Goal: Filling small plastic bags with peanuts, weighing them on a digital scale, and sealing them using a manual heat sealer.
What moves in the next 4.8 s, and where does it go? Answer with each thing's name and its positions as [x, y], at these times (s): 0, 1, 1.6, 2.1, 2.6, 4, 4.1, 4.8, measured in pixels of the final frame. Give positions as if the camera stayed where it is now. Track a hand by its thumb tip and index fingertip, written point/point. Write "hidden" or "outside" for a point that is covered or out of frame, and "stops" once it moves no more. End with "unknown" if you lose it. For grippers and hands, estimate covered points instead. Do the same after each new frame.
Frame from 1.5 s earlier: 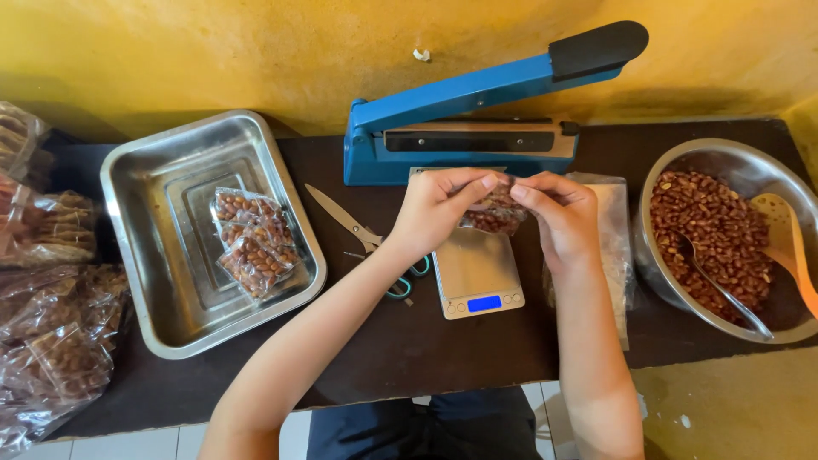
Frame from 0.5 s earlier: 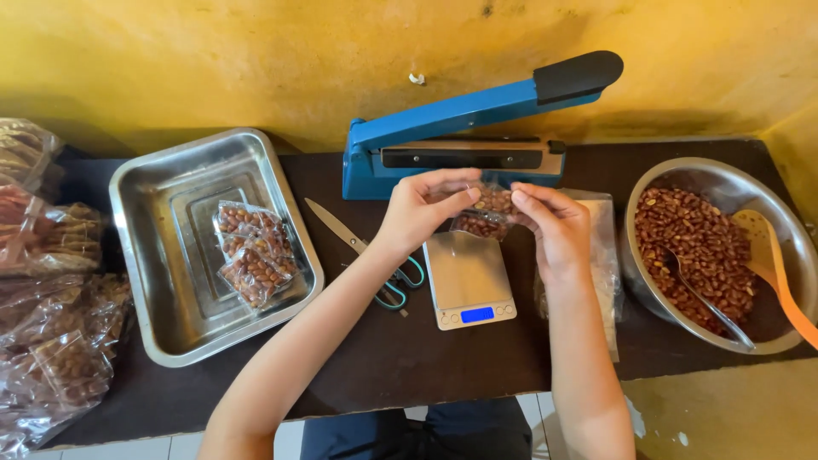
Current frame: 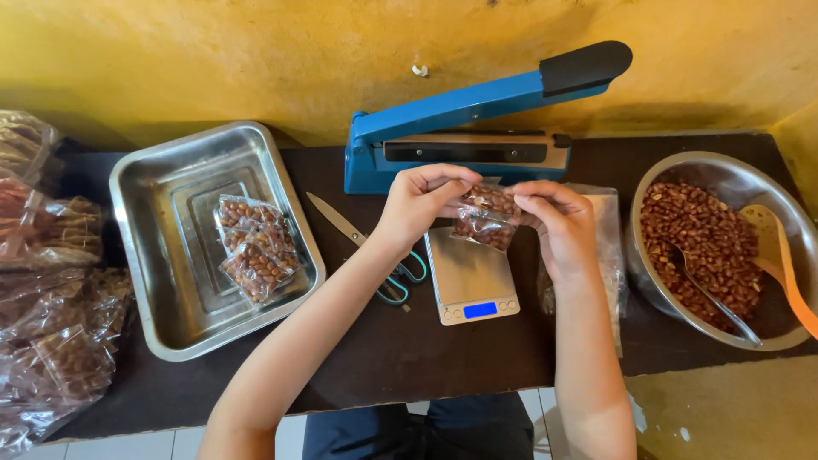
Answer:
small clear bag of peanuts: [487, 217] [488, 213] [489, 214] [490, 210] [494, 210] [479, 167] [481, 167] [473, 165]
left hand: [468, 183]/[476, 174] [490, 193]/[489, 168] [490, 192]/[489, 177] [480, 180]/[486, 170] [490, 204]/[488, 173] [462, 170]/[468, 169] [463, 169]/[471, 169] [454, 160]/[462, 161]
right hand: [519, 196]/[520, 186] [500, 200]/[503, 184] [512, 199]/[512, 180] [520, 196]/[514, 179] [522, 187]/[513, 171] [635, 31]/[641, 16] outside [524, 69]/[541, 91]

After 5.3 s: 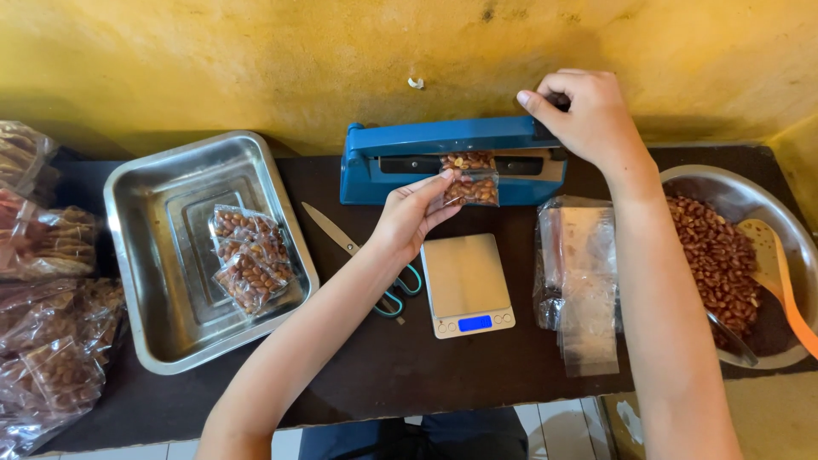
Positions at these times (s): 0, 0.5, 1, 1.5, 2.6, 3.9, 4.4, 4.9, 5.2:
left hand: [450, 174]/[459, 174] [449, 177]/[457, 175] [449, 176]/[457, 175] [450, 174]/[458, 172] [479, 170]/[489, 171] [514, 116]/[479, 121] stops
right hand: [520, 95]/[535, 115] [522, 98]/[533, 120] [522, 101]/[536, 126] [523, 103]/[533, 130] [547, 111]/[518, 114] [549, 109]/[529, 109] stops

